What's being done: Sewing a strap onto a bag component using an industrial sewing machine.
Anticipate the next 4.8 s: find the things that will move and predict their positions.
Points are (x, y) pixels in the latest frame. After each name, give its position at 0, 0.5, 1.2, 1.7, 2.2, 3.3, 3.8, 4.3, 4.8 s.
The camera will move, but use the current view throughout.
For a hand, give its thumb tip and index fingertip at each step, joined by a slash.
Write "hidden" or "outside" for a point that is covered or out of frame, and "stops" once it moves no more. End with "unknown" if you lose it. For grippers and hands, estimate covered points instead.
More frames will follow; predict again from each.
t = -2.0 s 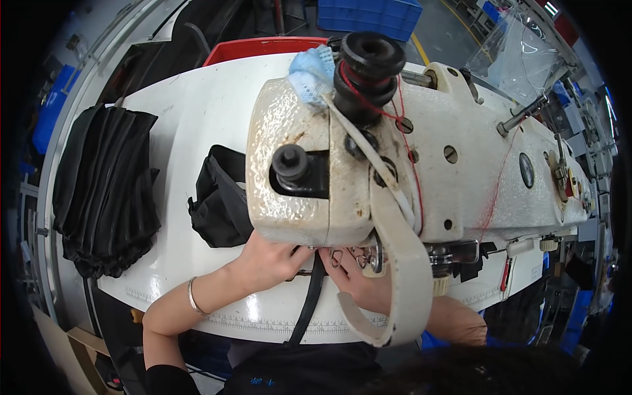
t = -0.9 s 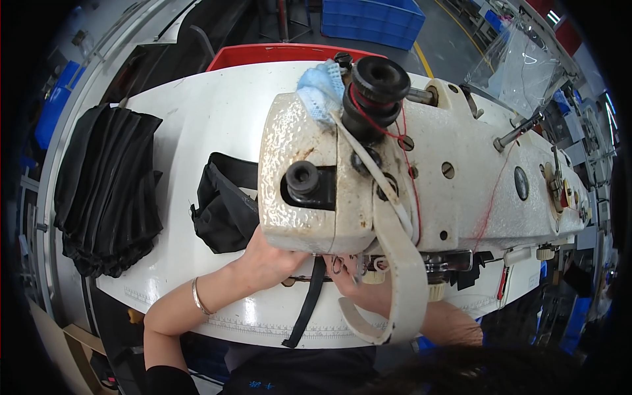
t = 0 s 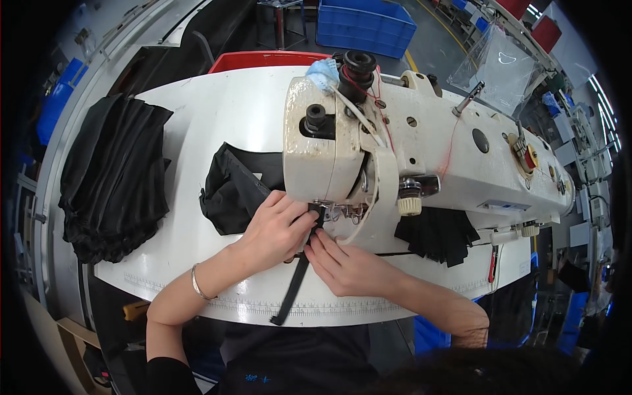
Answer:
black fabric bag component: (242, 190) (235, 192) (226, 225) (220, 213) (271, 251) (275, 258) (270, 262) (242, 247) (244, 204)
narrow black fabric strap: (295, 279) (302, 272) (310, 289) (306, 275) (321, 261) (320, 261) (315, 261) hidden hidden
left hand: (307, 229)/(312, 218) (293, 235)/(306, 219) (296, 264)/(311, 245) (287, 250)/(301, 239) (290, 329)/(297, 319) (301, 321)/(309, 308) (296, 320)/(307, 304) (300, 268)/(313, 251) (298, 255)/(312, 236)
right hand: (330, 267)/(319, 249) (330, 255)/(319, 240) (339, 272)/(332, 265) (326, 268)/(311, 257) (333, 314)/(325, 300) (335, 325)/(328, 311) (336, 328)/(325, 309) (330, 272)/(321, 260) (344, 251)/(328, 242)

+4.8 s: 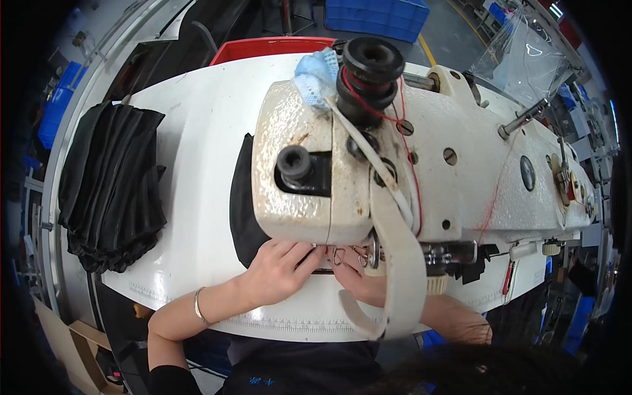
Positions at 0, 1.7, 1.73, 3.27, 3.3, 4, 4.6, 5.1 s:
black fabric bag component: (244, 212) (273, 265) (274, 264) (242, 200) (244, 199) (242, 260) stops
left hand: (303, 267)/(318, 249) (305, 336)/(310, 323) (305, 336)/(310, 323) (302, 256)/(317, 244) (300, 252)/(316, 241) (293, 271)/(313, 258) (294, 271)/(314, 261) (298, 270)/(314, 261)
right hand: (352, 260)/(335, 251) (337, 339)/(333, 325) (337, 339)/(332, 325) (345, 270)/(333, 258) (346, 271)/(334, 259) (345, 275)/(334, 260) (348, 276)/(337, 263) (350, 278)/(341, 264)

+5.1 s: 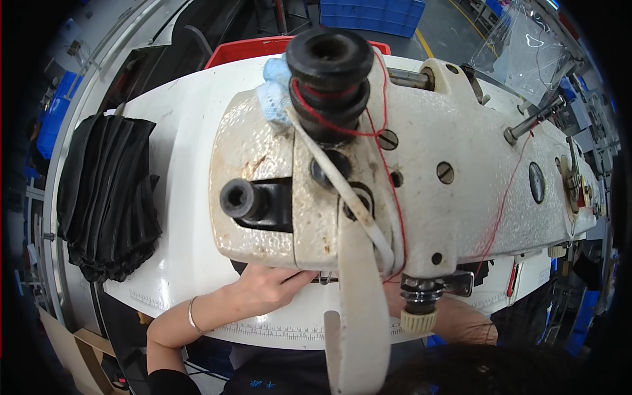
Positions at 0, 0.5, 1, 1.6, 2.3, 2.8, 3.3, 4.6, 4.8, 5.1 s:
black fabric bag component: (239, 267) (235, 239) (231, 193) (259, 159) (240, 174) (336, 342) (465, 318) hidden hidden hidden
black fabric bag component with white label: hidden hidden hidden hidden hidden hidden hidden (68, 201) (67, 187) (83, 134)
left hand: (295, 279)/(311, 269) (304, 279)/(318, 267) (296, 267)/(313, 250) (307, 246)/(310, 224) (299, 243)/(298, 236) outside (322, 337)/(340, 328) (68, 265)/(60, 256) (76, 235)/(58, 226) (94, 242)/(90, 214)
right hand: (350, 284)/(340, 270) (367, 265)/(356, 251) (343, 273)/(328, 253) (351, 251)/(346, 245) (343, 258)/(342, 245) (355, 355)/(344, 321) (450, 329)/(468, 314) (152, 298)/(131, 282) (73, 237)/(62, 213) (98, 112)/(98, 115)

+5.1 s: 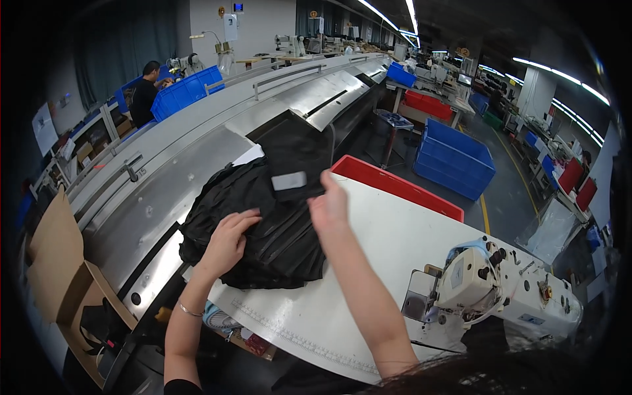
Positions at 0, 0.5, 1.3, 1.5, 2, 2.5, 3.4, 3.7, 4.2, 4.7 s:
black fabric bag component with white label: (294, 163) (423, 238) (358, 336) (371, 323) (392, 329) (401, 333) (410, 321) stops
narrow black fabric strap: hidden hidden hidden hidden hidden hidden hidden hidden (495, 389) (408, 389)
left hand: (239, 239)/(259, 219) (255, 195)/(255, 181) (356, 323)/(360, 316) (382, 290)/(394, 287) (409, 290)/(414, 281) (415, 298)/(419, 285) (460, 354)/(469, 348) (483, 308)/(481, 303) (492, 321)/(487, 317) (407, 387)/(415, 371)
right hand: (329, 166)/(319, 165) (450, 244)/(440, 247) (373, 356)/(370, 341) (361, 335)/(361, 315) (395, 376)/(390, 356) (396, 362)/(396, 346) (492, 298)/(494, 288) (490, 309)/(494, 298) (499, 391)/(503, 372) outside/(410, 385)

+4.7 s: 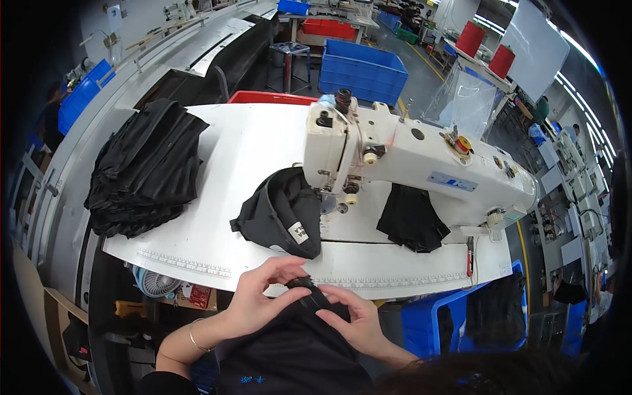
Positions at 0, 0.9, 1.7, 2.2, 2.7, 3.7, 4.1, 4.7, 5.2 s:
black fabric bag component with white label: (281, 215) (281, 215) (281, 215) (281, 215) (280, 187) (252, 182) (247, 187) (248, 186) (256, 178)
narrow black fabric strap: (312, 294) (300, 304) (337, 306) (338, 302) (317, 256) (321, 279) (317, 276) stops
left hand: (304, 291)/(304, 269) (160, 268)/(165, 263) (320, 284)/(330, 280) (325, 276)/(330, 264) (293, 229)/(294, 215) (291, 232)/(301, 220) (283, 250)/(296, 232) (286, 249)/(296, 233) (297, 237)/(309, 222)
right hand: (321, 315)/(318, 290) (446, 304)/(440, 303) (336, 306)/(322, 309) (342, 307)/(335, 295) (330, 250)/(323, 230) (328, 258)/(323, 254) (319, 256)/(317, 256) (317, 253)/(314, 249) (327, 255)/(318, 240)

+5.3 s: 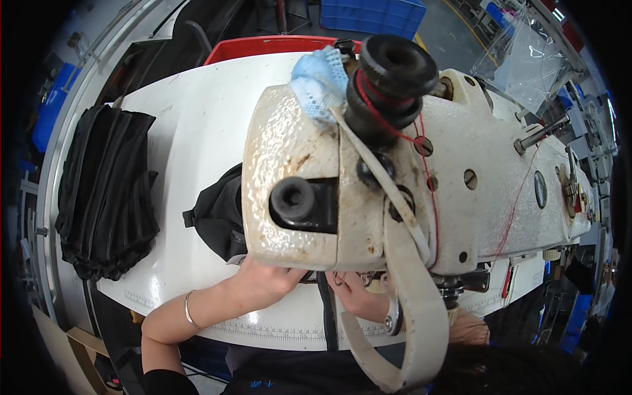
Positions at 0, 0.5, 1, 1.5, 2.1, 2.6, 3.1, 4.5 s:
black fabric bag component with white label: (221, 215) (219, 208) (234, 202) (241, 219) (215, 236) (221, 251) (209, 239) (224, 218)
narrow black fabric strap: (329, 308) (328, 303) (337, 303) (327, 292) (321, 301) (324, 312) (325, 315) (327, 299)
left hand: (291, 265)/(309, 248) (295, 261)/(310, 246) (301, 263)/(317, 246) (278, 287)/(285, 271) (287, 270)/(305, 254) (298, 293)/(314, 275) (272, 258)/(288, 242) (297, 261)/(313, 249)
right hand: (341, 285)/(326, 267) (341, 264)/(329, 250) (354, 259)/(353, 249) (360, 282)/(343, 270) (347, 276)/(347, 273) (343, 303)/(343, 297) (347, 300)/(348, 296) (344, 275)/(329, 262)

